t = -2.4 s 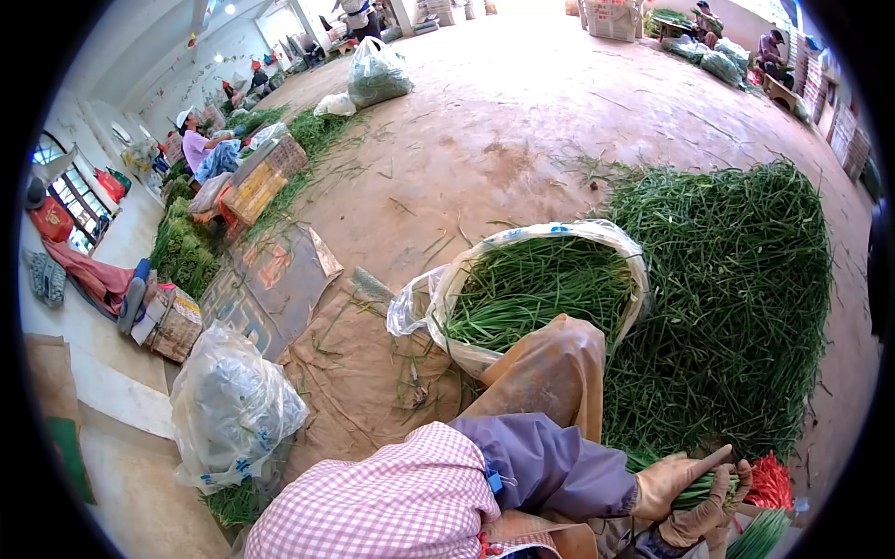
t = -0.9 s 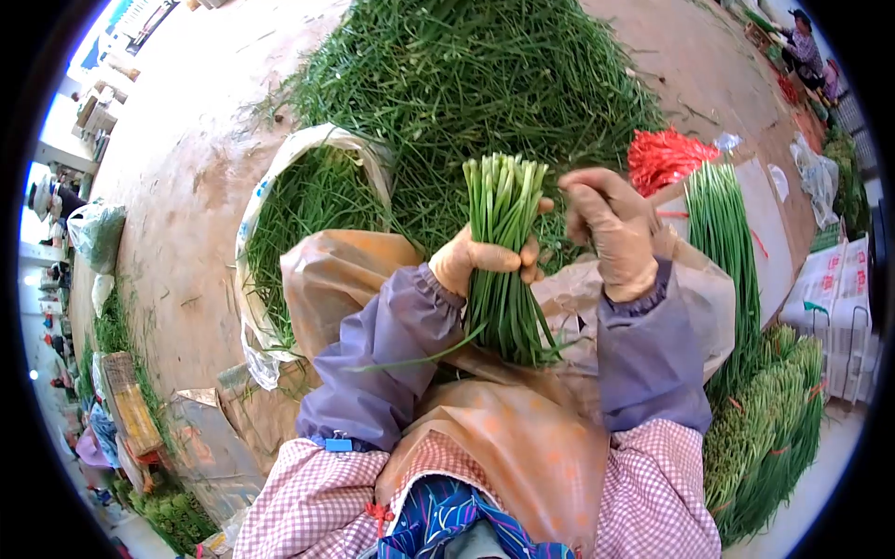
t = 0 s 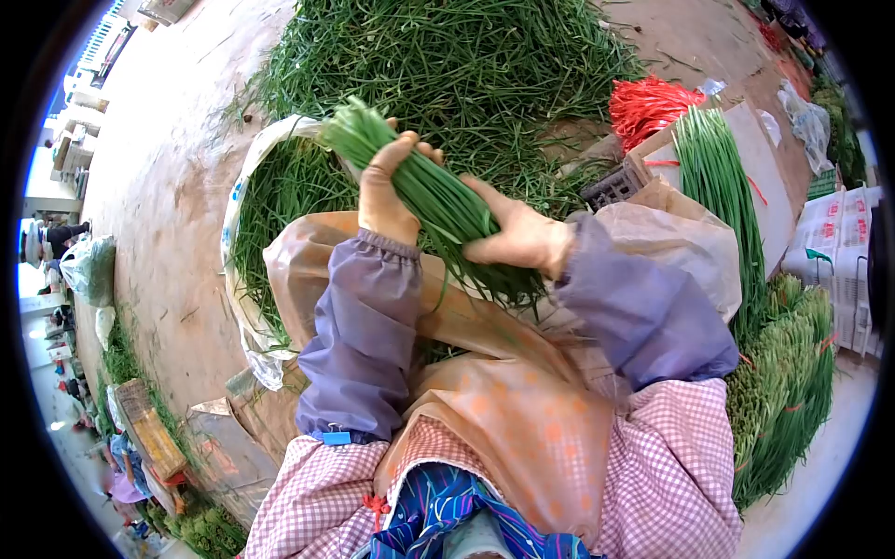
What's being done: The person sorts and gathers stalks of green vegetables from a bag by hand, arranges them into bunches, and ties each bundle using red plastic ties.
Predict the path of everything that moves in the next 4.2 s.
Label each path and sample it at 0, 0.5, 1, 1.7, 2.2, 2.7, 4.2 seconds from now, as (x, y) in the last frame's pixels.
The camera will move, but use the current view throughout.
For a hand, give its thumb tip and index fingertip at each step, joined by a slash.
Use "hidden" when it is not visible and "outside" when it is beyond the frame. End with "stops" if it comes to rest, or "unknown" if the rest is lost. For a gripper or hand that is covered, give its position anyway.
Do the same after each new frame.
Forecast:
small bunch of green chives: (434, 196) (443, 199) (409, 189) (451, 193) (545, 161) (803, 187) hidden
red plastic tie: (755, 190) (755, 190) (755, 190) (755, 190) (755, 190) (755, 190) (645, 180)
left hand: (407, 141)/(393, 126) (384, 136)/(374, 129) (414, 140)/(404, 139) (461, 151)/(422, 121) (569, 139)/(556, 124) (706, 157)/(670, 141) (657, 145)/(649, 142)
right hand: (474, 254)/(467, 186) (655, 173)/(651, 136) (442, 266)/(426, 211) (523, 196)/(530, 119) (531, 228)/(590, 127) (786, 205)/(812, 162) (765, 173)/(742, 179)

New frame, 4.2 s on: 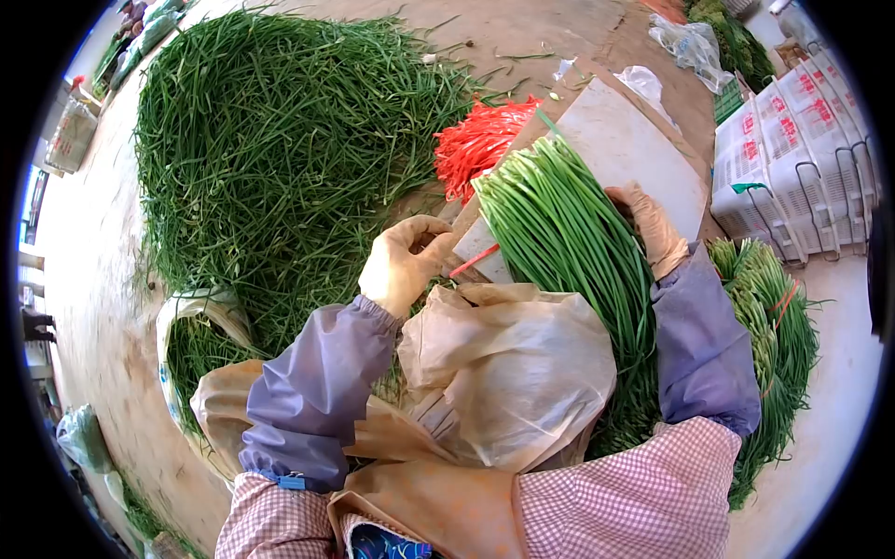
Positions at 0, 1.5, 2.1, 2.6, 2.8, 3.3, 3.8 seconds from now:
red plastic tie: (477, 259) (622, 167) (626, 166) (630, 163) (627, 166) stops
left hand: (451, 240)/(448, 232) (484, 294)/(488, 286) unknown
right hand: (625, 184)/(600, 200) (619, 196)/(619, 187) (615, 199)/(615, 186) (625, 187)/(617, 190) (618, 189)/(617, 173) (622, 197)/(619, 182) (612, 207)/(614, 193)

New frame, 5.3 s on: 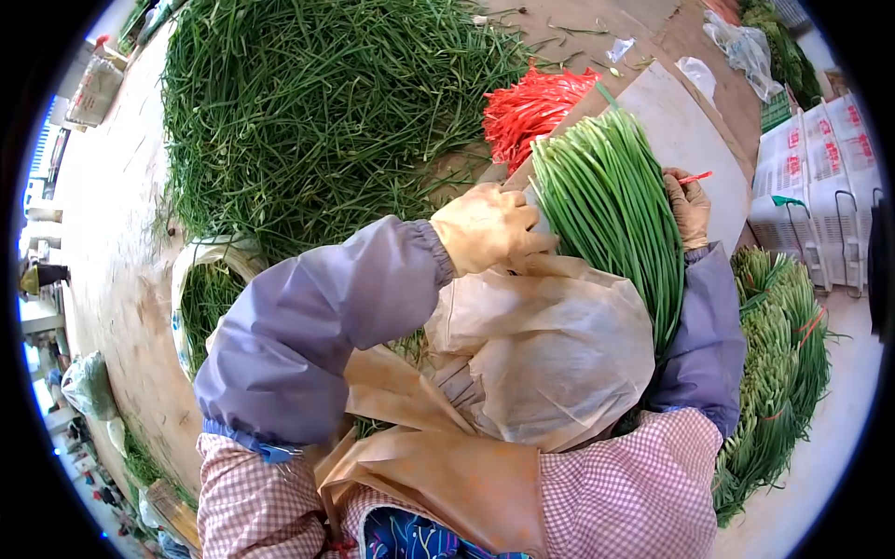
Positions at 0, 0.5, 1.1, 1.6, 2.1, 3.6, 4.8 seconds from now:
large bundle of green chives: (618, 210) (618, 210) (618, 210) (631, 226) (625, 227) (611, 201) (657, 206)
red plastic tie: (691, 179) (687, 181) (553, 189) (661, 196) (655, 183) hidden (623, 210)
left hand: (518, 254)/(548, 243) (544, 235)/(551, 230) (561, 220)/(559, 215) (647, 205)/(643, 198) (645, 191)/(636, 189) (638, 192)/(644, 175) (597, 205)/(629, 137)
right hand: (664, 177)/(664, 171) (682, 172)/(670, 173) (666, 170)/(660, 168) (656, 182)/(652, 182) (649, 189)/(649, 181) (650, 196)/(652, 183) (608, 285)/(607, 293)

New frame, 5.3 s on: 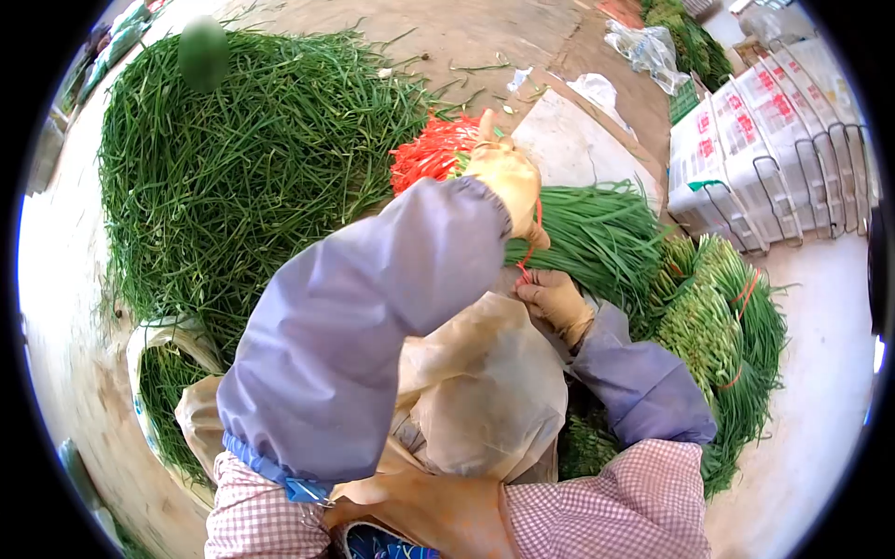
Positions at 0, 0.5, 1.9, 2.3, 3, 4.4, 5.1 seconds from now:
large bundle of green chives: (571, 226) (618, 207) (528, 235) (531, 224) (531, 227) (533, 239) (541, 241)
red plastic tie: (533, 245) (566, 222) (519, 238) (538, 228) (541, 230) (539, 243) (536, 248)
thin chive stalk: hidden hidden hidden hidden hidden (445, 188) (207, 235)
left hand: (533, 250)/(513, 174) (536, 288)/(538, 175) (400, 183)/(418, 168) (365, 197)/(377, 186) (356, 216)/(357, 212) (401, 165)/(411, 166) (210, 248)/(211, 245)
right hand: (516, 286)/(514, 289) (586, 256)/(585, 224) (505, 276)/(494, 281) (540, 253)/(524, 258) (543, 270)/(534, 265) (521, 297)/(509, 295) (521, 296)/(509, 293)

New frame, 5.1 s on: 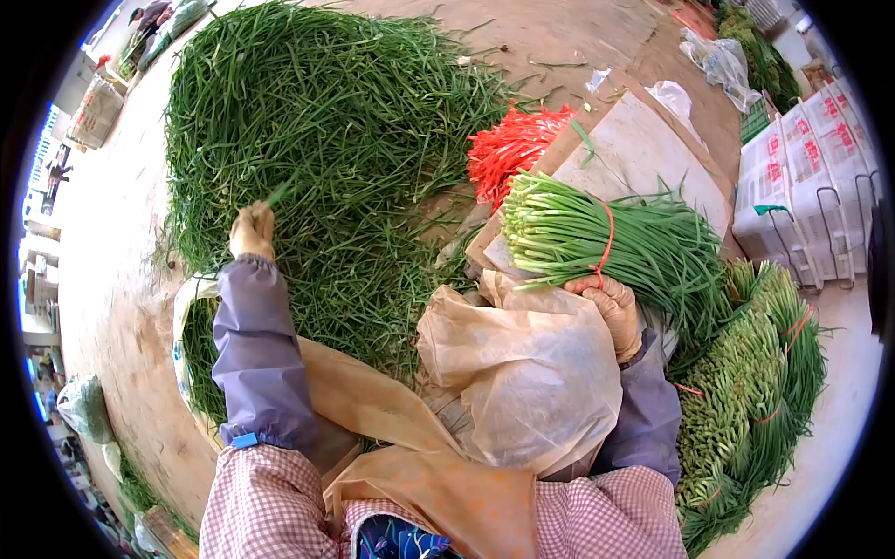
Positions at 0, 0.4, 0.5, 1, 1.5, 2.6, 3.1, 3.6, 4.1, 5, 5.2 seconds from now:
large bundle of green chives: (613, 240) (614, 246) (626, 248) (628, 236) (641, 248) (656, 252) (647, 311) (786, 517) hidden hidden hidden
red plastic tie: (607, 247) (604, 257) (609, 292) (625, 251) (591, 301) (591, 272) (577, 328) hidden hidden hidden hidden
left hand: (277, 210)/(278, 207) (527, 256)/(547, 176) (556, 264)/(595, 204) (583, 256)/(600, 187) (598, 242)/(630, 202) (583, 261)/(620, 198) (587, 187)/(692, 217) unknown
right hand: (586, 293)/(575, 289) (604, 308)/(602, 306) (617, 311)/(620, 309) (647, 256)/(632, 291) (603, 312)/(592, 328) (728, 334)/(714, 339) (650, 324)/(727, 177) unknown

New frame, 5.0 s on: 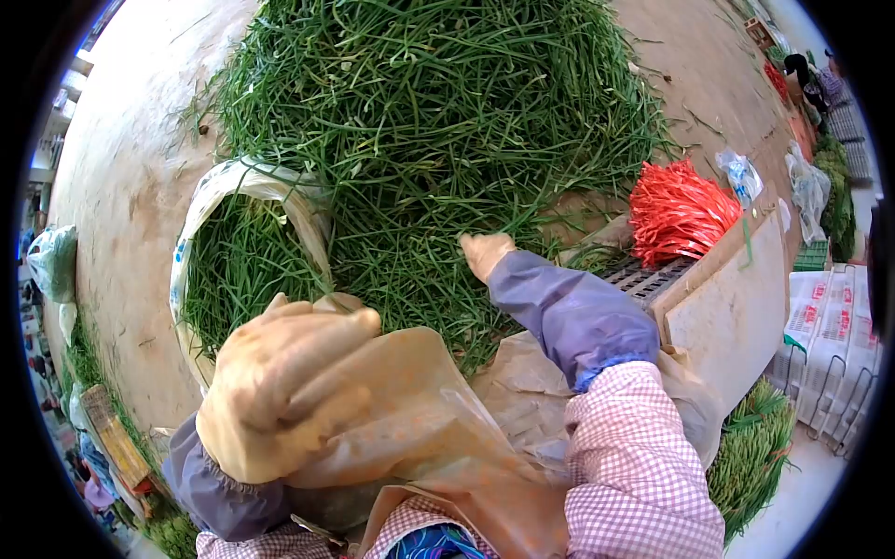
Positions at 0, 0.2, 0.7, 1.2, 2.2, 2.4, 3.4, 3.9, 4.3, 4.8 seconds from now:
single green chive stalk: hidden (379, 194) (461, 302) (486, 309) (504, 305) (506, 291) (710, 468) hidden hidden hidden
red plastic tie: hidden hidden hidden hidden (693, 228) (745, 280) (704, 480) hidden hidden hidden
white plastic bag of chives: (252, 266) (252, 266) (252, 266) (252, 266) (252, 266) (252, 266) (252, 266) (238, 314) (263, 297) (267, 298)
left hand: (363, 401)/(363, 318) (351, 315)/(339, 244) (451, 332)/(459, 329) (478, 328)/(480, 337) (503, 325)/(508, 312) (503, 316)/(507, 308) (620, 528)/(643, 488) (252, 428)/(251, 419) (249, 416)/(256, 407) (262, 417)/(258, 407)
right hand: (469, 250)/(470, 243) (411, 214)/(419, 207) (498, 225)/(491, 236) (511, 255)/(508, 265) (694, 225)/(693, 222) (775, 247)/(766, 244) (846, 416)/(845, 394) (579, 285)/(567, 234) (239, 371)/(212, 365) (265, 354)/(232, 345)

